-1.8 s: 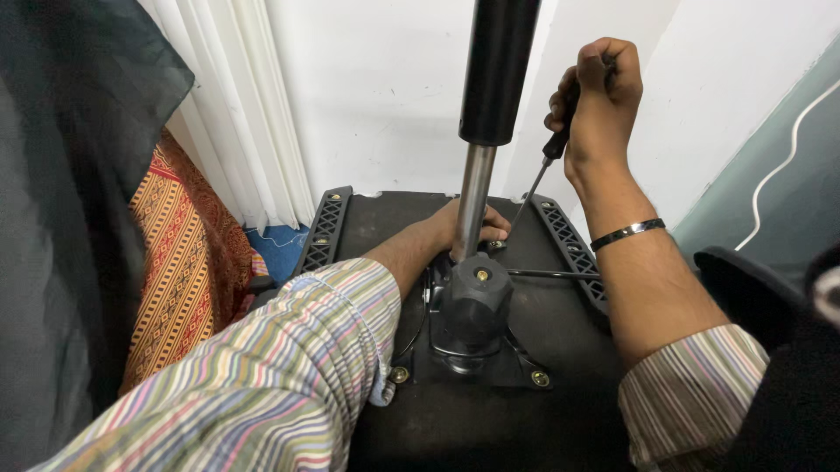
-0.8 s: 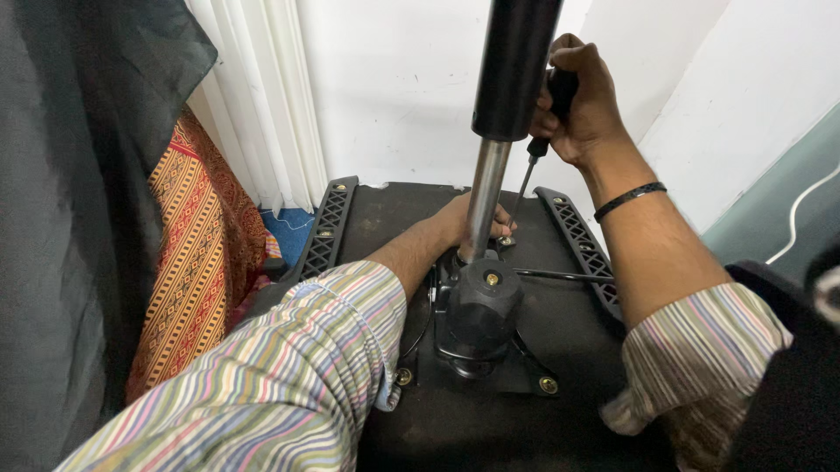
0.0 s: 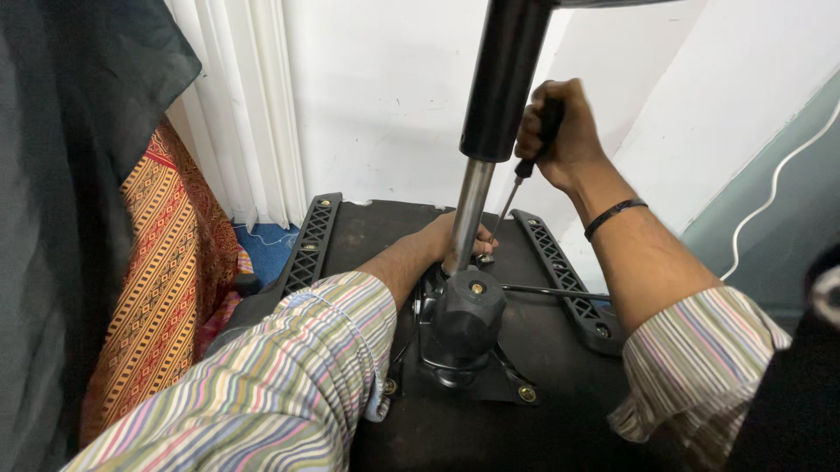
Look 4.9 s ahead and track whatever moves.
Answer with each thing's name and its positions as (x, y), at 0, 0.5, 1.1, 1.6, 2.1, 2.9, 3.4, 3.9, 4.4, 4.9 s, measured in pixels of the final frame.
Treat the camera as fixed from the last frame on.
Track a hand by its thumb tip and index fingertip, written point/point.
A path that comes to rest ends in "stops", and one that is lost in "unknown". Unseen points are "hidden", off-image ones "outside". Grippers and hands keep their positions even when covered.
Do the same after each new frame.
black-handled screwdriver: (524, 169) (505, 171) (515, 169) (507, 171) (513, 175) (506, 173) (520, 164) (521, 170) (512, 170) (509, 172)
left hand: (487, 252)/(490, 245) (494, 247)/(488, 243) (498, 250)/(495, 244) (499, 250)/(497, 246) (495, 251)/(495, 247) (493, 257)/(490, 247) (493, 243)/(489, 239) (506, 244)/(501, 226) (513, 216)/(513, 205) (513, 220)/(506, 211)
right hand: (552, 75)/(536, 99) (524, 52)/(506, 97) (522, 90)/(532, 93) (498, 95)/(526, 83) (544, 83)/(528, 103) (519, 81)/(501, 90) (555, 78)/(534, 79) (554, 86)/(535, 79) (541, 74)/(526, 85) (520, 110)/(520, 88)

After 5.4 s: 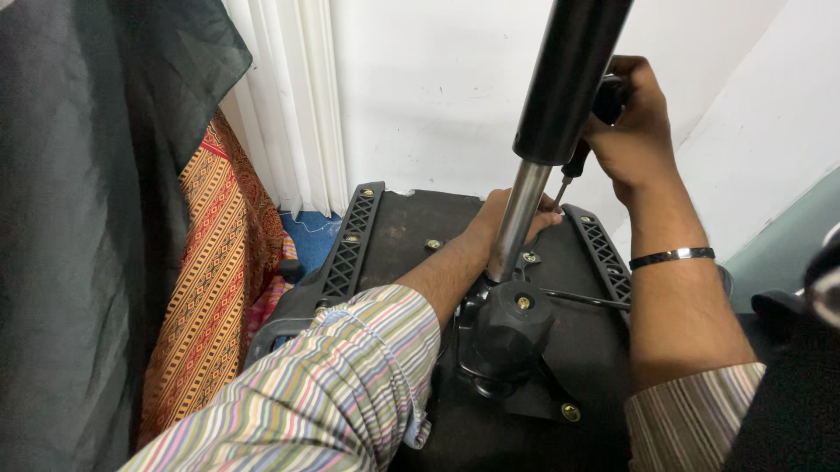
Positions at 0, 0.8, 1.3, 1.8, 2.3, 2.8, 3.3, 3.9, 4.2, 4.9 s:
black-handled screwdriver: (572, 169) (575, 172) (582, 176) (561, 174) (569, 168) (562, 161) (486, 114) (456, 136) (469, 143) (462, 151)
left hand: (561, 218)/(556, 209) (558, 226)/(561, 213) (561, 227)/(566, 216) (557, 217)/(557, 214) (568, 209)/(563, 211) (557, 203)/(551, 202) (453, 189)/(451, 191) (445, 204)/(451, 210) (452, 211)/(448, 219) (456, 220)/(440, 220)
right hand: (568, 110)/(588, 75) (569, 114)/(583, 81) (589, 85)/(594, 105) (561, 87)/(559, 101) (633, 53)/(593, 88) (626, 66)/(582, 89) (485, 56)/(501, 33) (470, 78)/(466, 45) (490, 36)/(480, 68) (493, 28)/(466, 69)

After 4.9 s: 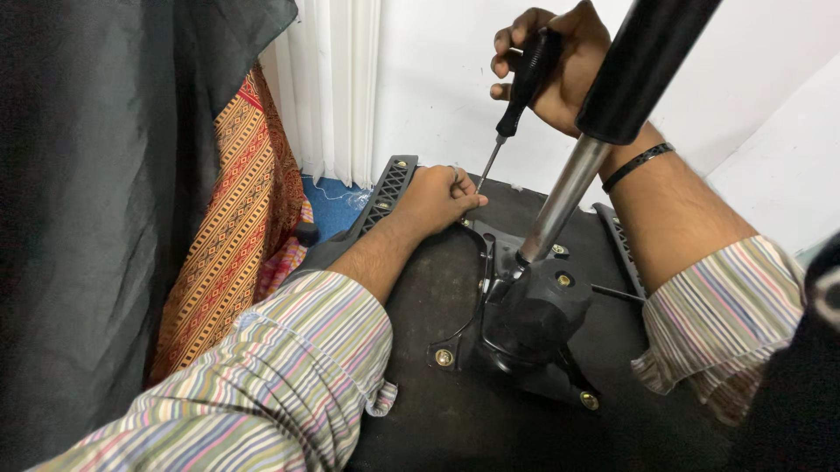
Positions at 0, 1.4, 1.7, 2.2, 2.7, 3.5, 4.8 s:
black-handled screwdriver: (507, 127) (510, 118) (509, 122) (500, 119) (505, 116) (503, 120) outside
left hand: (483, 202)/(467, 200) (487, 185)/(478, 202) (489, 190)/(481, 207) (482, 187)/(479, 203) (484, 185)/(481, 196) (489, 190)/(479, 196) (720, 446)/(718, 406)
right hand: (558, 3)/(523, 43) (545, 7)/(534, 35) (532, 9)/(563, 48) outside/(543, 42) outside/(529, 35) outside/(522, 40) outside

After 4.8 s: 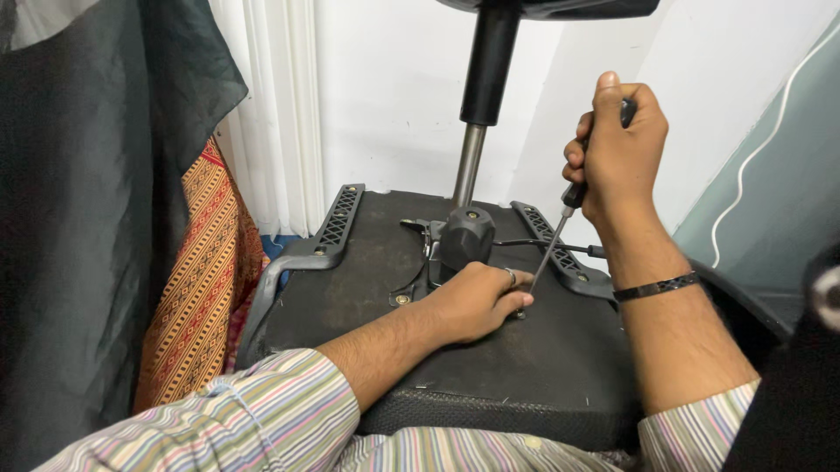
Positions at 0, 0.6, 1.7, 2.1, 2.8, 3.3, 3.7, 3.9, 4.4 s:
black-handled screwdriver: (572, 198) (539, 203) (522, 196) (526, 202) (518, 197) (528, 206) (522, 191) (522, 195) (501, 199)
left hand: (533, 292)/(536, 277) (507, 286)/(506, 285) (503, 293)/(497, 285) (502, 295)/(496, 288) (504, 296)/(497, 283) (504, 300)/(492, 292) (504, 273)/(494, 281) (505, 283)/(496, 284) (500, 288)/(498, 282)
right hand: (609, 73)/(600, 107) (568, 83)/(559, 114) (542, 94)/(530, 108) (552, 93)/(539, 115) (552, 89)/(524, 108) (569, 94)/(563, 111) (562, 89)/(528, 96) (542, 89)/(541, 95) (505, 119)/(497, 91)

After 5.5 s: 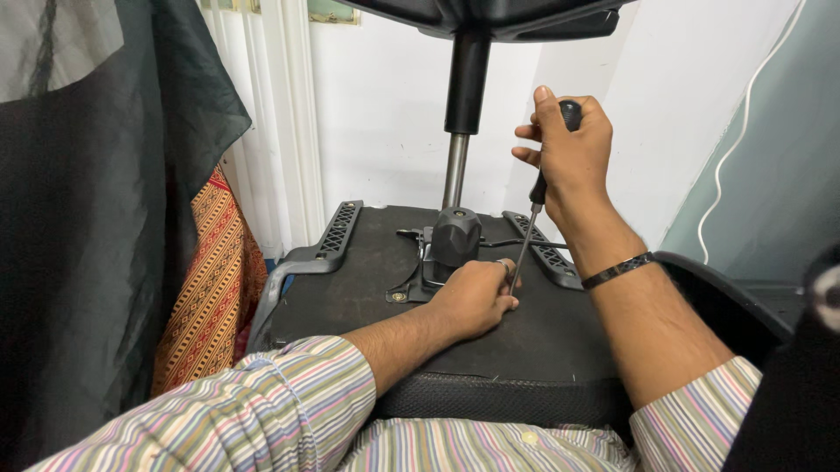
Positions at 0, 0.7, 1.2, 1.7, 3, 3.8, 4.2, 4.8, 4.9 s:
black-handled screwdriver: (538, 195) (526, 193) (535, 200) (524, 198) (521, 192) (526, 192) (541, 190) (530, 193) (517, 191)
right hand: (543, 88)/(545, 112) (544, 94)/(525, 108) (562, 92)/(545, 113) (555, 97)/(539, 115) (524, 94)/(523, 121) (529, 96)/(529, 116) (562, 91)/(554, 114) (544, 88)/(546, 125) (517, 91)/(520, 119)

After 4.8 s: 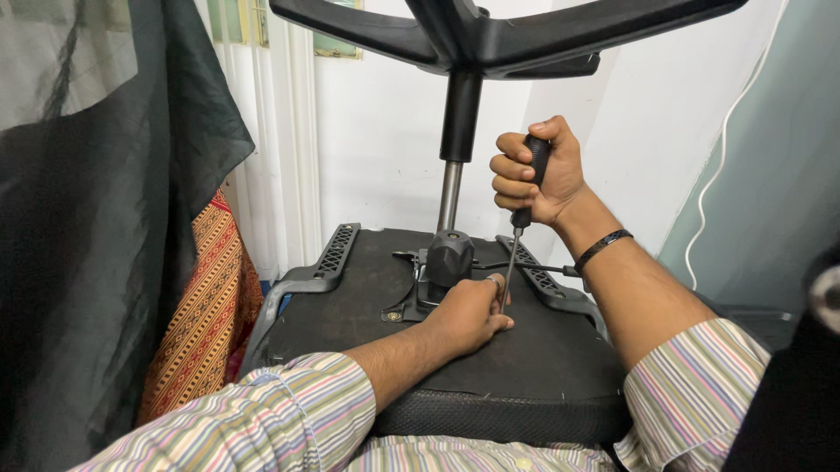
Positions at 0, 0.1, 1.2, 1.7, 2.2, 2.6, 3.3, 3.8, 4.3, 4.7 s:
left hand: (511, 324)/(502, 304) (511, 323)/(502, 303) (509, 323)/(497, 303) (507, 322)/(502, 299) (513, 306)/(504, 299) (513, 295)/(499, 291) stops
right hand: (533, 122)/(535, 155) (508, 125)/(511, 150) (535, 103)/(540, 136) (513, 128)/(512, 145) (521, 119)/(495, 137) (546, 102)/(528, 142) (544, 117)/(528, 129) (509, 121)/(518, 131) (501, 126)/(511, 144) (526, 123)/(518, 141)

